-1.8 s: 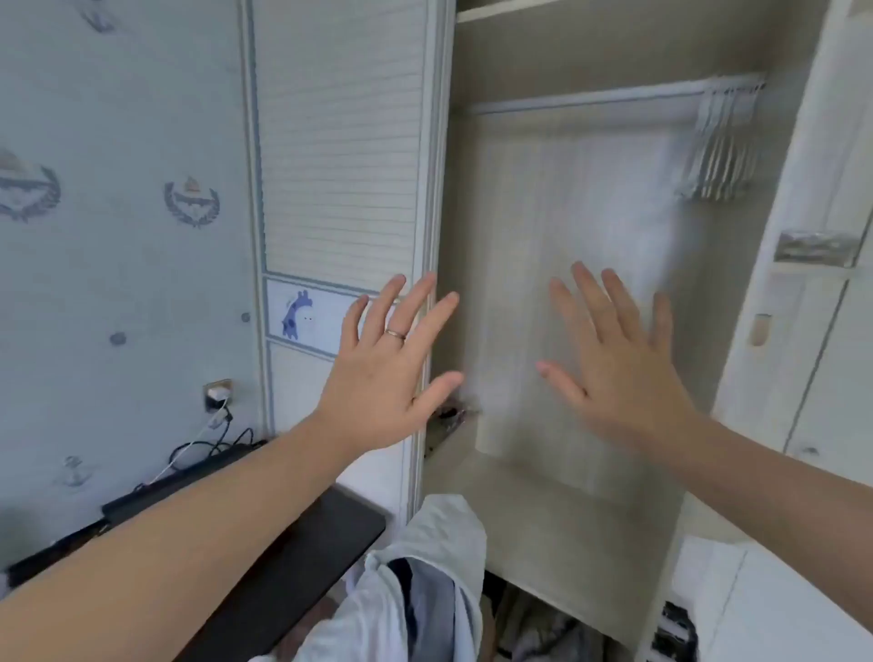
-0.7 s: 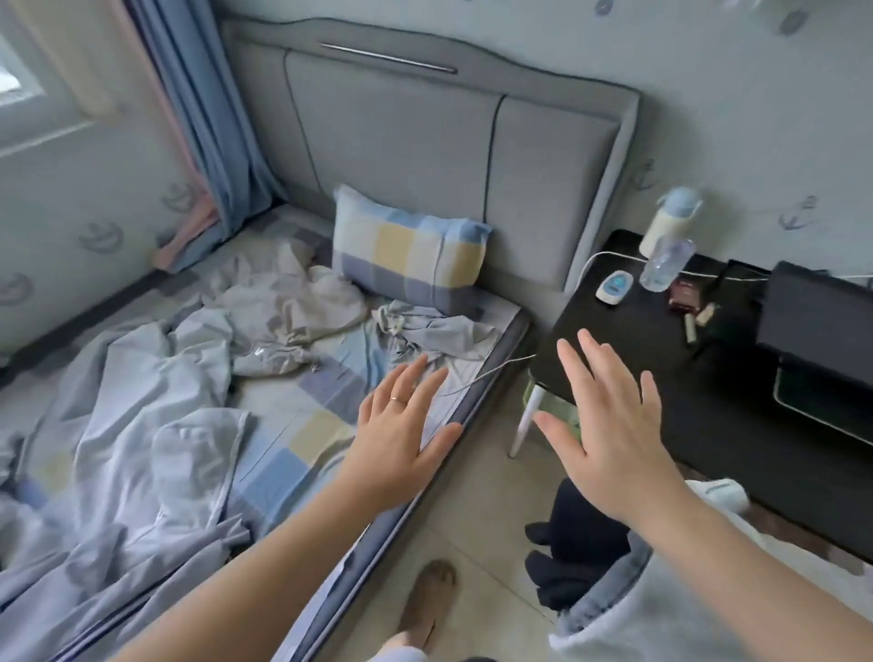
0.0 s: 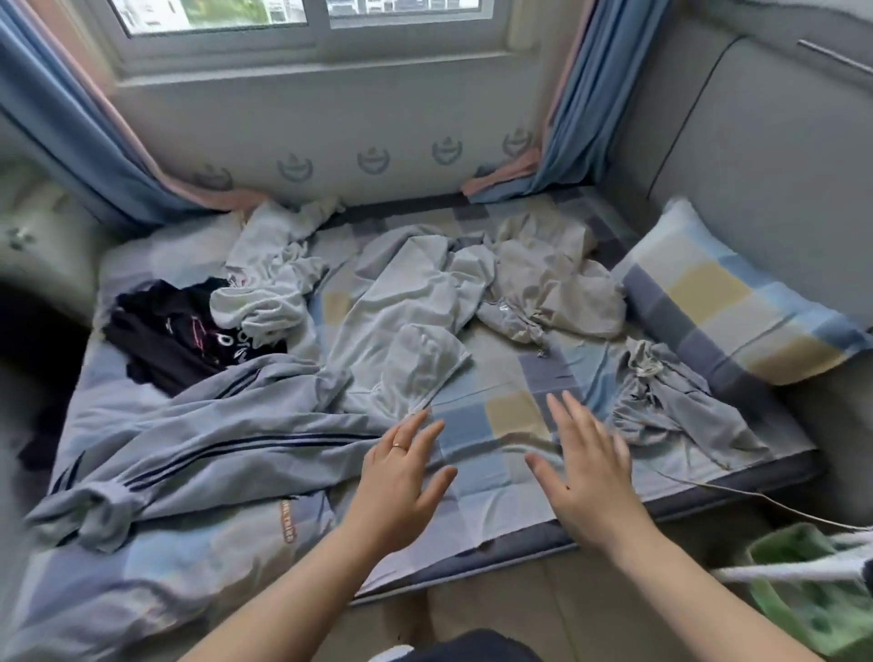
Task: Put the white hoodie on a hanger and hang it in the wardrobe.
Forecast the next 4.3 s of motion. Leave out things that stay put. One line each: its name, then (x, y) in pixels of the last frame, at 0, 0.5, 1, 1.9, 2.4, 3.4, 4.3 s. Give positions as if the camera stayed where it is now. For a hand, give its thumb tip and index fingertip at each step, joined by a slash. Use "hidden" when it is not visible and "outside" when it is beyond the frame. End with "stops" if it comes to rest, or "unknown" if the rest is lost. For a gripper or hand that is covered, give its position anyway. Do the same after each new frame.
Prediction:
white zip hoodie with blue letters: (406, 321) (406, 321) (406, 321) (412, 336) (453, 423) (459, 438) (483, 370)
left hand: (450, 463)/(439, 417) (385, 418)/(376, 398) (379, 384)/(367, 368) (393, 392)/(388, 393) (444, 531)/(438, 540) (409, 390)/(404, 388) (495, 382)/(502, 377)
right hand: (531, 447)/(553, 391) (441, 384)/(451, 351) (400, 369)/(404, 344) (416, 368)/(418, 370) (472, 497)/(479, 499) (429, 373)/(438, 364) (514, 323)/(501, 323)

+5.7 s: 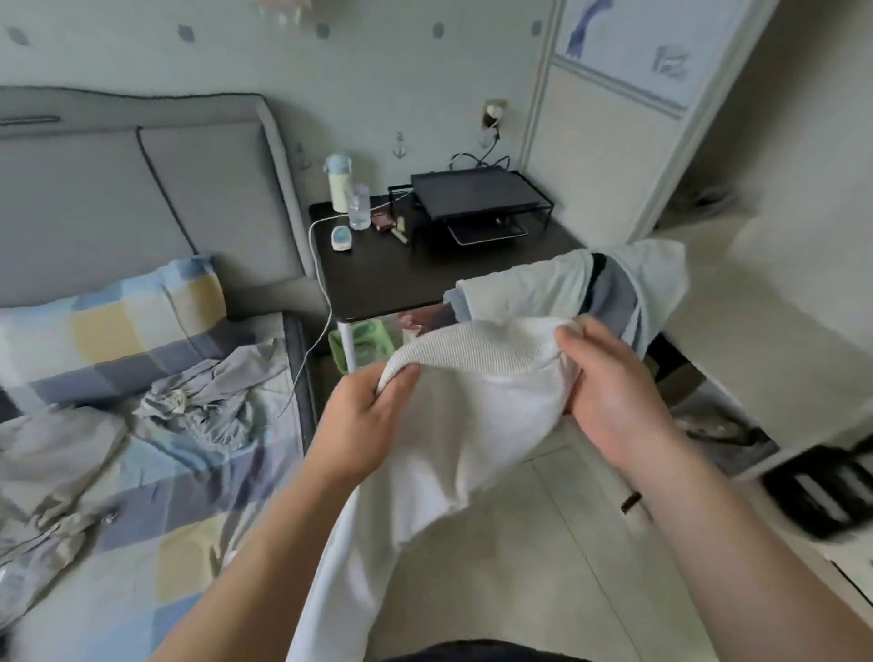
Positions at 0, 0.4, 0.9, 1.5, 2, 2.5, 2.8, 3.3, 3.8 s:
white zip hoodie with blue letters: (443, 437) (835, 503) outside outside (832, 377) (855, 357) (839, 399) (788, 391) (845, 416)
left hand: (411, 367)/(387, 402) outside/(818, 381) outside outside outside (844, 376)/(830, 366) (825, 334)/(818, 351) outside (840, 435)/(830, 383)
right hand: (550, 330)/(564, 353) outside outside outside outside outside outside (830, 433)/(817, 453) outside

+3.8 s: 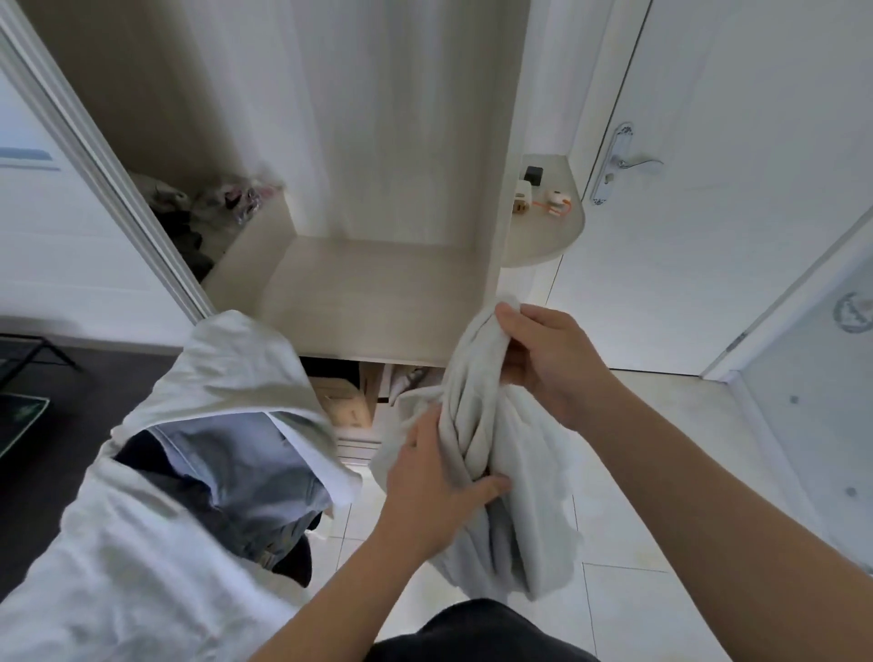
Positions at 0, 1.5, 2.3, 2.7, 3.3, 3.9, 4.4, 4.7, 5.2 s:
white zip hoodie with blue letters: (498, 457) (521, 487) (441, 488) (487, 446) (538, 379) (449, 483) (450, 481) (477, 459) (529, 477)
left hand: (510, 476)/(458, 406) (459, 439)/(452, 427) (406, 368)/(400, 397) (434, 395)/(431, 400) (467, 369)/(461, 394) (397, 326)/(422, 322) (365, 325)/(390, 323) (415, 367)/(380, 373) (445, 416)/(440, 409)
right hand: (497, 309)/(482, 335) (505, 310)/(490, 334) (570, 349)/(530, 322) (531, 281)/(471, 263) (543, 189)/(513, 178) (510, 381)/(530, 349) (508, 419)/(498, 423) (537, 352)/(511, 373) (617, 320)/(592, 326)

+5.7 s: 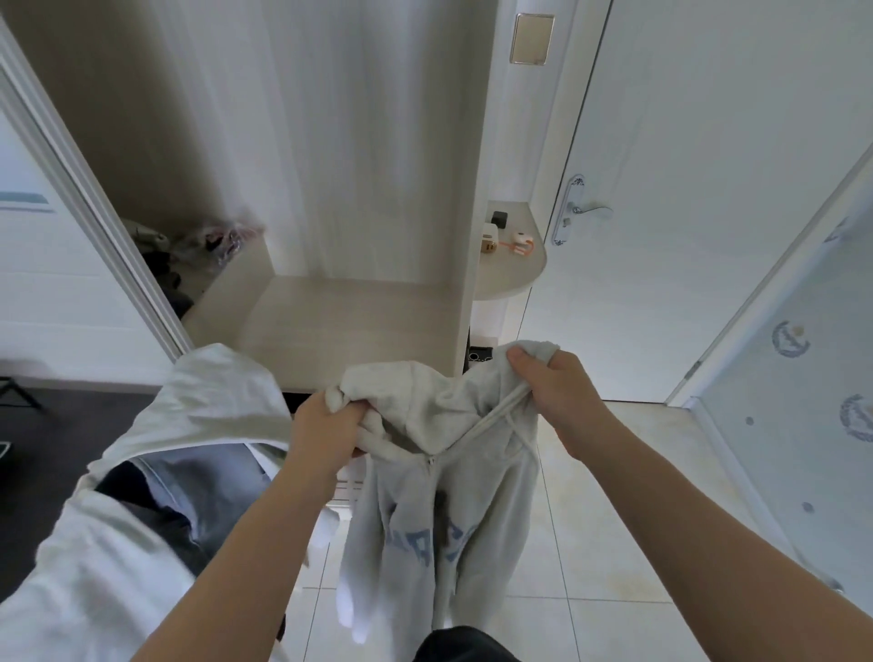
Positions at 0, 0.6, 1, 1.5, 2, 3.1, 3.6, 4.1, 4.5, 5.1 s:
white zip hoodie with blue letters: (439, 491) (316, 315) (246, 84) outside outside (312, 139) (365, 363) (389, 445) (440, 487) (439, 534)
white wire hanger: hidden hidden hidden hidden hidden outside (546, 266) (571, 465) (560, 476) (546, 507)
left hand: (364, 402)/(365, 410) (225, 93)/(229, 140) outside outside outside outside (327, 138)/(322, 160) (406, 275)/(381, 293) (473, 291)/(450, 308) (526, 351)/(524, 365)
right hand: (511, 350)/(497, 365) (408, 163)/(404, 150) outside outside outside outside (558, 162)/(543, 199) (564, 401)/(566, 438) (524, 404)/(537, 447) (491, 449)/(512, 493)

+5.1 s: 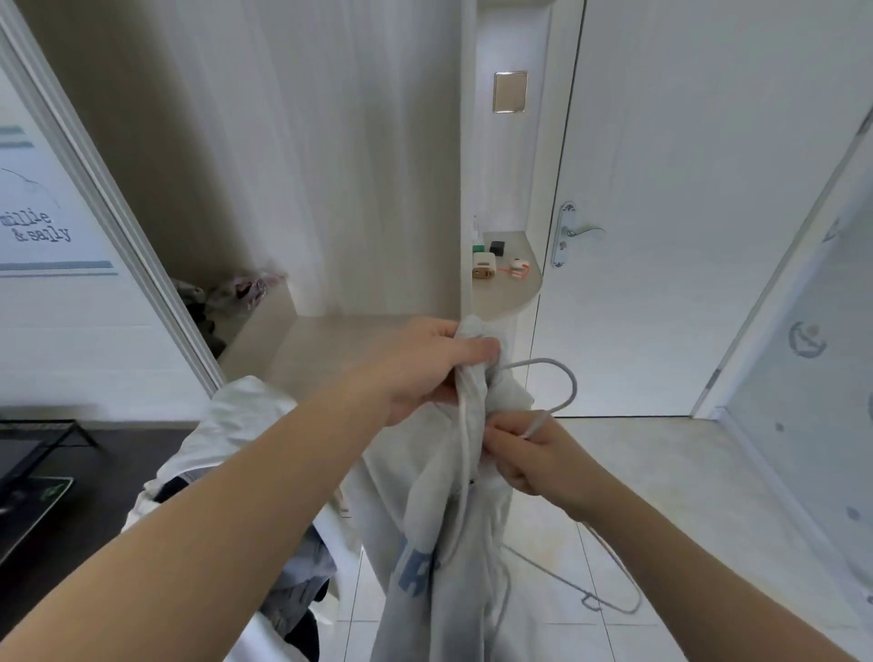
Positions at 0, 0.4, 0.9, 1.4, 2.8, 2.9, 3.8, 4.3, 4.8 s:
white zip hoodie with blue letters: (436, 505) (410, 523) (409, 530) (410, 553) (425, 521) (423, 520) (406, 492) (413, 491) (411, 482)
white wire hanger: (525, 478) (534, 459) (459, 411) (418, 416) (426, 428) (433, 423) (428, 410) (401, 361) (391, 346)
left hand: (500, 349)/(499, 361) (464, 411)/(425, 398) (444, 408)/(423, 418) (407, 416)/(391, 437) (359, 422)/(360, 438) (346, 417)/(346, 431) (321, 371)/(320, 384) (332, 369)/(328, 385) (323, 357)/(316, 381)
right hand: (479, 435)/(493, 465) (514, 388)/(528, 425) (493, 365)/(486, 377) (416, 499)/(424, 496) (447, 431)/(440, 414) (458, 440)/(445, 419) (406, 381)/(448, 407) (462, 370)/(458, 339) (512, 369)/(505, 376)

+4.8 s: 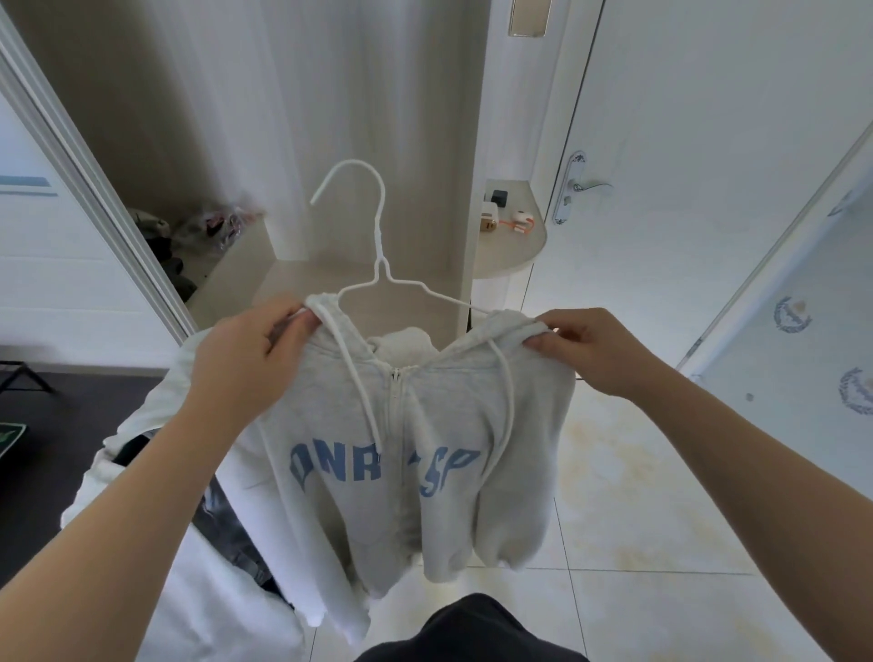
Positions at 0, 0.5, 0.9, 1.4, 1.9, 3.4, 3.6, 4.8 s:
white zip hoodie with blue letters: (409, 457) (402, 442) (408, 443) (415, 468) (404, 478) (396, 423) (385, 404) (280, 16)
white wire hanger: (390, 303) (383, 294) (410, 302) (438, 332) (452, 351) (374, 238) (383, 204) outside
left hand: (310, 312)/(302, 339) (298, 302)/(297, 323) (324, 309)/(333, 326) (350, 320)/(358, 345) (343, 318)/(344, 325) (300, 238)/(306, 253) (310, 194)/(320, 214) outside
right hand: (527, 337)/(521, 345) (540, 309)/(540, 306) (492, 242)/(483, 223) (420, 315)/(429, 343) (443, 309)/(456, 354) (498, 311)/(502, 331) (501, 305)/(493, 306) outside

